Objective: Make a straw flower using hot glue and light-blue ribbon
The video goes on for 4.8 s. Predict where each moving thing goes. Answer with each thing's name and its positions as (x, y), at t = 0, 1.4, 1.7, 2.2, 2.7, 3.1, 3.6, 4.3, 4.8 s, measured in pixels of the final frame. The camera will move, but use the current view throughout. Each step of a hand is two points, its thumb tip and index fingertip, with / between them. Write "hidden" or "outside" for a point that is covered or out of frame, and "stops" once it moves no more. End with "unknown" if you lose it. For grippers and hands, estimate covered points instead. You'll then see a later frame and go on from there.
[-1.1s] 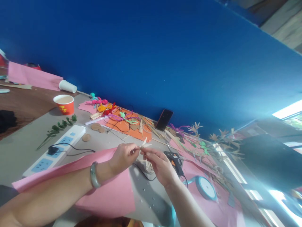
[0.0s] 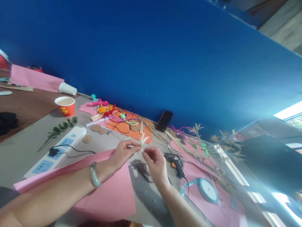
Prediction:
pale straw flower: (143, 143) (151, 140) (148, 141) (144, 144) (142, 145) (143, 145) (141, 139) (144, 144) (141, 141)
left hand: (142, 147)/(140, 148) (141, 147)/(137, 148) (136, 136)/(134, 146) (144, 151)/(142, 152) (143, 152)/(140, 155) (143, 150)/(143, 154) (141, 145)/(139, 147) (142, 149)/(142, 152) (139, 147)/(139, 150)
right hand: (144, 152)/(145, 151) (146, 153)/(146, 156) (144, 154)/(144, 158) (141, 158)/(141, 162) (140, 160)/(141, 164) (140, 160)/(142, 165) (151, 152)/(155, 165) (146, 155)/(143, 149) (144, 156)/(141, 146)

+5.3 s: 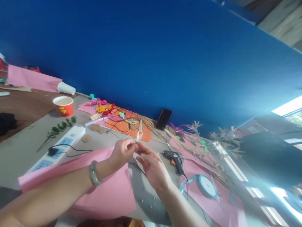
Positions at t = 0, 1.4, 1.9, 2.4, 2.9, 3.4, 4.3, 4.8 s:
pale straw flower: (138, 139) (140, 138) (139, 138) (140, 137) (140, 140) (142, 144) (143, 145) (147, 150)
left hand: (135, 145)/(137, 147) (139, 146)/(137, 146) (137, 145)/(136, 145) (138, 144)/(138, 145) (139, 147)/(138, 147) (142, 150)/(140, 150) (143, 152)/(140, 151) (147, 157)/(143, 157)
right hand: (142, 154)/(138, 143) (156, 153)/(160, 155) (153, 160)/(154, 161) (153, 161)/(153, 163) (157, 158)/(157, 161) (160, 158)/(158, 160) (159, 160)/(155, 161) (156, 160)/(149, 158)

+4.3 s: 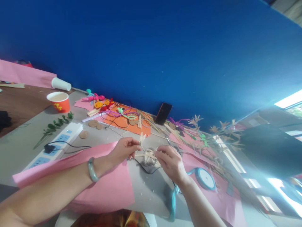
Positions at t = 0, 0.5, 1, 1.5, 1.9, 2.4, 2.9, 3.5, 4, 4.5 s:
pale straw flower: (142, 140) (146, 145) (143, 140) (144, 141) (143, 139) (142, 139) stops
small straw petal: (153, 151) (149, 150) (147, 144) (149, 141) (148, 139) (147, 139) (146, 139) (146, 139) hidden hidden
left hand: (142, 147)/(139, 146) (146, 152)/(142, 152) (142, 145)/(139, 146) (141, 144)/(140, 145) (139, 144)/(141, 145) (139, 143)/(139, 143) (139, 143)/(139, 144) (139, 144)/(137, 145) stops
right hand: (158, 154)/(154, 156) (155, 155)/(148, 153) (148, 152)/(148, 152) (145, 143)/(146, 147) (145, 141)/(144, 145) (143, 141)/(143, 145) (143, 141)/(142, 143) (144, 140)/(143, 143) (161, 151)/(162, 152) unknown

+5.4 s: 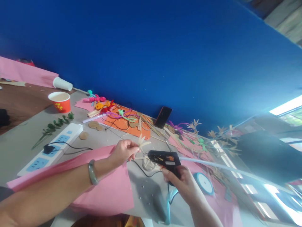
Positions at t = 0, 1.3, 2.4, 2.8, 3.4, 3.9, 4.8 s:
black hot glue gun: (167, 161) (159, 154) (160, 155) stops
right hand: (163, 167)/(164, 175) (157, 161)/(162, 170) stops

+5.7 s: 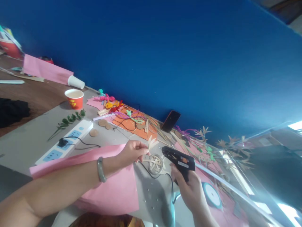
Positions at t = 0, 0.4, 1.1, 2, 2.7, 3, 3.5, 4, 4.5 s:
pale straw flower: (151, 144) (151, 143) (156, 154) stops
black hot glue gun: (180, 161) (177, 165) (182, 168) stops
left hand: (149, 150)/(147, 151) (148, 149)/(147, 152) (154, 159)/(153, 163) (150, 159)/(150, 164) (149, 159)/(149, 163) (149, 159)/(149, 164) stops
right hand: (173, 165)/(174, 175) (176, 168)/(180, 174) (157, 159)/(156, 161) (153, 159)/(152, 160) (153, 160)/(152, 160) (152, 159)/(153, 162) (152, 160)/(152, 162) (154, 162)/(155, 162) (155, 162)/(155, 162)

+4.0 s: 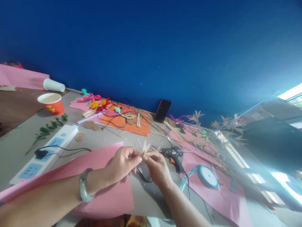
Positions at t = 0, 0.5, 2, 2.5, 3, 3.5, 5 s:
left hand: (140, 156)/(139, 161) (141, 156)/(140, 161) (140, 153)/(140, 154) (142, 153)/(140, 154) (141, 152)/(142, 149) (141, 150)/(134, 150) (144, 160)/(141, 161)
right hand: (143, 157)/(145, 157) (144, 157)/(145, 156) (145, 154)/(145, 154) (140, 156)/(140, 159) (143, 156)/(143, 157) (145, 156)/(145, 158) (142, 161)/(142, 164)

